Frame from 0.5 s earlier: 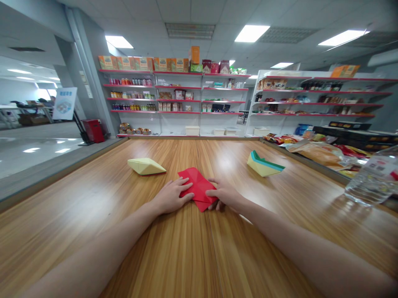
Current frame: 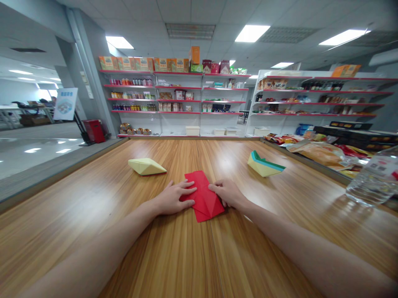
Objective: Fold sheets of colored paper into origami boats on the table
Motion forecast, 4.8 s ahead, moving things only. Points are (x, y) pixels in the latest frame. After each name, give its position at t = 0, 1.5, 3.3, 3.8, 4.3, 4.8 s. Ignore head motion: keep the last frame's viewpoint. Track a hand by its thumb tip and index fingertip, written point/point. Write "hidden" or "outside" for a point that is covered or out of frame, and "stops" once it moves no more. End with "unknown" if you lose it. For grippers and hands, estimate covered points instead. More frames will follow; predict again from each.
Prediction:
red origami paper: (203, 197) (197, 210) (203, 195) (194, 213) (202, 195) (201, 189)
left hand: (195, 204)/(199, 190) (192, 224)/(200, 188) unknown
right hand: (209, 186)/(214, 196) (204, 196)/(196, 187) (205, 193)/(193, 182) (204, 200)/(196, 198) (206, 189)/(203, 196) (209, 188)/(202, 186)

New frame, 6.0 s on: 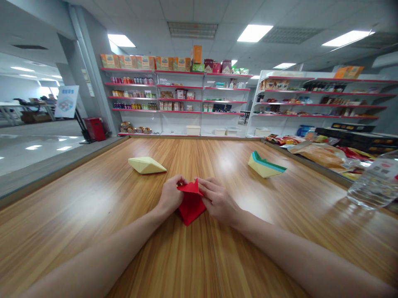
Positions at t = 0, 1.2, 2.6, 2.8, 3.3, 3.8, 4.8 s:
red origami paper: (192, 203) (193, 208) (193, 209) (195, 210) (209, 191) (202, 198) (199, 208)
left hand: (189, 188)/(188, 188) (189, 191)/(190, 191) (192, 191)/(191, 191) (194, 193)/(192, 193) (193, 184)/(200, 176) (196, 186)/(198, 180) (197, 186)/(196, 190)
right hand: (203, 195)/(191, 188) (202, 196)/(198, 193) (201, 204)/(204, 209) (200, 207)/(203, 212) (216, 175)/(211, 181) (212, 177)/(206, 184) (202, 192)/(199, 196)

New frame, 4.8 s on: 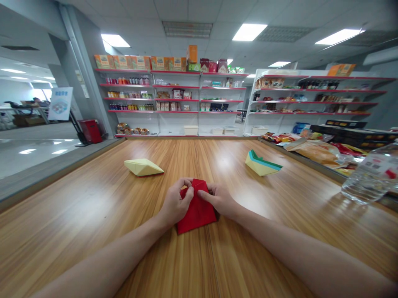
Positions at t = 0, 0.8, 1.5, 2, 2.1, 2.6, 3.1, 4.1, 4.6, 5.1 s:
red origami paper: (196, 209) (204, 213) (198, 192) (196, 192) (194, 193) (195, 192) (196, 195) (193, 200) (193, 202) (196, 199)
left hand: (193, 187)/(193, 191) (202, 199)/(204, 197) (183, 195)/(193, 191) (192, 200)/(201, 193) (188, 199)/(202, 195) (189, 197)/(199, 195) (194, 195)/(198, 196) (191, 186)/(191, 179) (188, 188)/(192, 184) unknown
right hand: (199, 192)/(196, 197) (206, 187)/(202, 189) (211, 186)/(203, 190) (198, 200)/(193, 200) (198, 200)/(193, 200) (199, 199)/(189, 197) (206, 193)/(203, 189) (199, 205)/(191, 184) unknown

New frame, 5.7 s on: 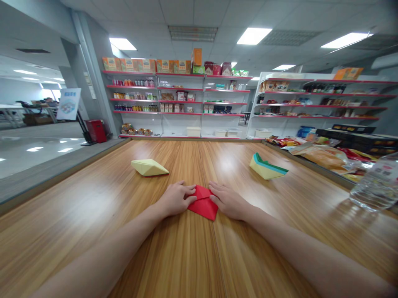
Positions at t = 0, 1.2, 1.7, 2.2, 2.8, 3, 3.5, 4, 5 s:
red origami paper: (203, 204) (194, 190) (192, 199) (195, 198) (200, 196) (202, 196) (204, 194) (199, 190) (204, 195)
left hand: (196, 198)/(200, 191) (184, 173)/(203, 182) (194, 188)/(200, 189) (199, 188)/(201, 191) (201, 191)/(208, 197) (203, 192)/(210, 200) (202, 188)/(201, 201) (195, 183)/(196, 179) (209, 198)/(214, 186)
right hand: (211, 196)/(207, 186) (203, 213)/(192, 188) (210, 210)/(189, 200) (205, 207)/(197, 204) (202, 200)/(208, 202) (202, 199)/(214, 200) (199, 199)/(210, 204) (210, 187)/(212, 197) (206, 190)/(207, 182)

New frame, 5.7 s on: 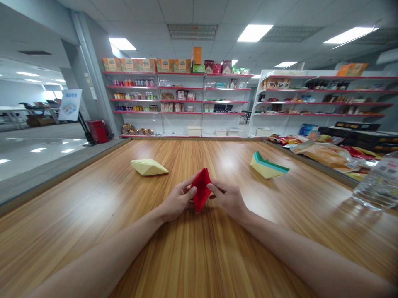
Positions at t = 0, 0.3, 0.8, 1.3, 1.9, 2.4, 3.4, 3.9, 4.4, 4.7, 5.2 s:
red origami paper: (201, 190) (198, 188) (200, 194) (203, 196) (204, 198) (204, 198) (202, 200) (190, 188) (185, 194) (183, 185) (182, 189)
left hand: (200, 189)/(202, 174) (193, 186)/(199, 178) (204, 197)/(204, 182) (203, 197)/(201, 199) (205, 192)/(200, 201) (204, 189)/(203, 198) (203, 189)/(205, 192) (179, 170)/(181, 172) (170, 169)/(174, 177) (174, 174)/(181, 178) (168, 171)/(181, 181)
right hand: (209, 186)/(203, 180) (210, 188)/(201, 180) (205, 191)/(204, 181) (206, 189)/(206, 195) (208, 189)/(205, 191) (209, 187)/(207, 191) (209, 188)/(206, 189) (211, 185)/(211, 190) (200, 206)/(205, 207) (200, 203)/(206, 208) (195, 221)/(202, 221)

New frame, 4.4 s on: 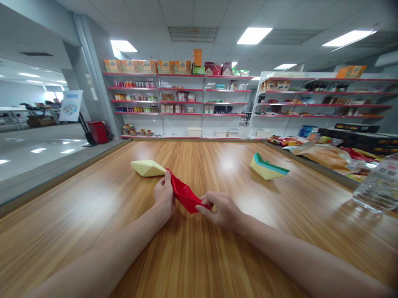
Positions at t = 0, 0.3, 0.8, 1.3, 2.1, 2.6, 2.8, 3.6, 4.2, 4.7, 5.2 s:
red origami paper: (185, 195) (183, 187) (182, 191) (191, 205) (204, 221) (196, 201) (193, 199) (188, 192) (186, 193) (186, 192) (190, 193)
nested stack of yellow, blue and green paper boats: (267, 168) (267, 168) (267, 168) (267, 168) (267, 168) (267, 168) (267, 168) (259, 165) (201, 181) (202, 190) (205, 188)
left hand: (170, 170)/(174, 178) (174, 175)/(181, 179) (168, 172)/(181, 182) (191, 176)/(192, 195) (211, 192)/(208, 210) (194, 181)/(192, 195) (190, 180)/(189, 194) (181, 174)/(187, 186) (179, 176)/(185, 187) (180, 175)/(186, 184) (184, 174)/(190, 182)
right hand: (200, 207)/(205, 208) (200, 204)/(206, 210) (195, 222)/(202, 222) (192, 221)/(196, 210) (216, 178)/(222, 195) (193, 214)/(202, 234) (196, 225)/(203, 235) (261, 171)/(266, 167) (207, 183)/(210, 185) (207, 189)/(211, 192) (208, 191)/(211, 192)

